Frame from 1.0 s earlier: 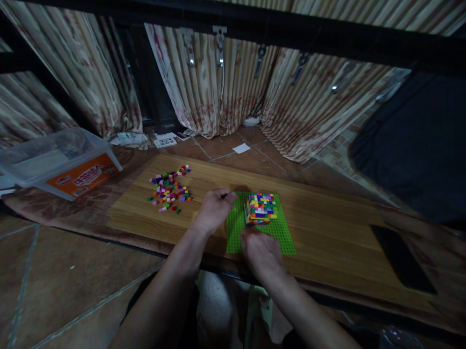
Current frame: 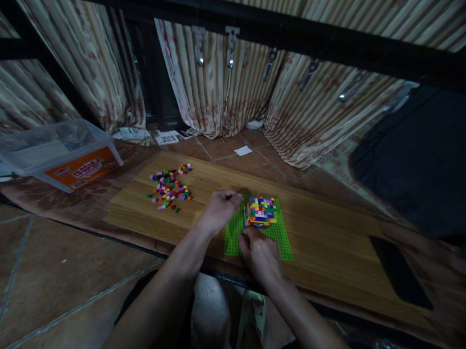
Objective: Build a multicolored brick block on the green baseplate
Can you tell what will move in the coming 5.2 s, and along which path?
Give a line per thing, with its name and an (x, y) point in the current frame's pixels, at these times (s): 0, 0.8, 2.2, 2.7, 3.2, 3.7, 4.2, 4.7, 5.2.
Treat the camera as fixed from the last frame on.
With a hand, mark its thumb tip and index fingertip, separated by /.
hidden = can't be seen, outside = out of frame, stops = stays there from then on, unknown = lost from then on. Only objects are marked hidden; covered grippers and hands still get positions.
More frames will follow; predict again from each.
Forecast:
handful of small colored bricks: hidden hidden hidden hidden hidden hidden hidden (242, 211) (259, 217)
left hand: (244, 196)/(241, 206) (249, 202)/(247, 213) (249, 208)/(252, 216) (250, 207)/(250, 217) (250, 206)/(251, 216) (249, 207)/(252, 217) (250, 208)/(251, 217) (256, 199)/(257, 204) (277, 200)/(277, 198)
right hand: (244, 236)/(244, 237) (261, 210)/(255, 209) (257, 205)/(256, 206) (259, 207)/(256, 207) (260, 206)/(257, 206) (258, 204)/(257, 205) (259, 204)/(257, 206) (279, 201)/(274, 199) (268, 210)/(265, 206)

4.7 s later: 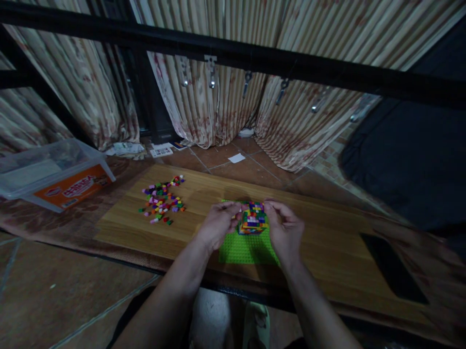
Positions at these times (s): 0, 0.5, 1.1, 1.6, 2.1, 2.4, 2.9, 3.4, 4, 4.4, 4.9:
small pale brick: hidden (255, 215) (277, 210) (268, 213) (264, 217) (262, 217) (264, 218) (261, 218) (262, 219) (264, 217) (267, 216)
handful of small colored bricks: (233, 219) (248, 224) hidden hidden hidden hidden hidden hidden hidden (251, 239) (249, 239)
left hand: (245, 206)/(247, 211) (262, 207)/(264, 204) (242, 200)/(242, 203) (242, 205)/(245, 206) (241, 205)/(244, 206) (241, 206)/(244, 207) (241, 205)/(244, 209) (249, 210)/(250, 218) (262, 227)/(267, 230) (264, 225)/(267, 226) (262, 223)/(264, 225)
right hand: (267, 207)/(262, 205) (256, 216)/(253, 213) (281, 210)/(284, 208) (268, 216)/(267, 214) (267, 219)/(260, 219) (267, 219)/(258, 217) (267, 219)/(263, 218) stops

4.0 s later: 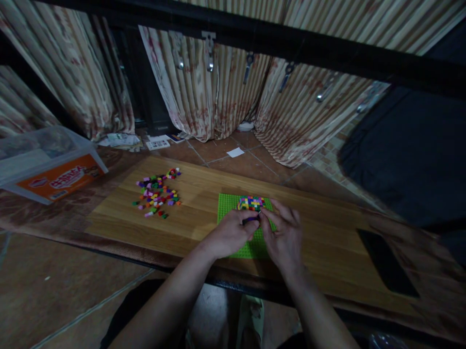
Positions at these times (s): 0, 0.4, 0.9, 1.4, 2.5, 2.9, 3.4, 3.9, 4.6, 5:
small pale brick: (260, 213) (262, 212) (265, 211) (268, 209) (263, 212) hidden hidden hidden hidden hidden
handful of small colored bricks: hidden (248, 234) (246, 234) hidden hidden hidden hidden (249, 224) stops
left hand: (260, 222)/(265, 225) (263, 220)/(265, 221) (260, 217)/(262, 220) (259, 218)/(260, 216) (261, 220)/(266, 217) (265, 227)/(267, 214) (268, 227)/(267, 212) (260, 209)/(264, 211) (259, 200)/(258, 211) (264, 208)/(259, 217)
right hand: (263, 216)/(258, 210) (265, 215)/(259, 210) (263, 214)/(260, 213) (270, 211)/(268, 210) (268, 214)/(257, 201) (267, 213)/(263, 201) (263, 209)/(264, 205) (265, 207)/(266, 203) (257, 220)/(250, 217) (263, 214)/(260, 207)

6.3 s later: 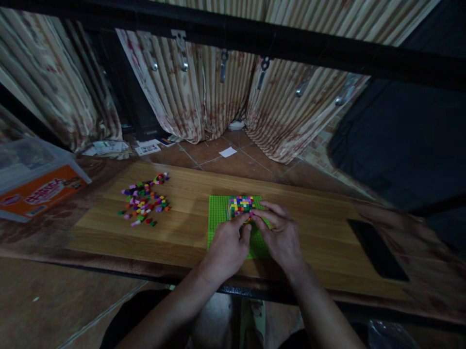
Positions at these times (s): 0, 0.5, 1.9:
left hand: (251, 225)/(256, 216) (252, 226)/(254, 214) (237, 200)/(251, 215)
right hand: (255, 216)/(250, 212) (256, 211)/(254, 209) (241, 226)/(233, 223)

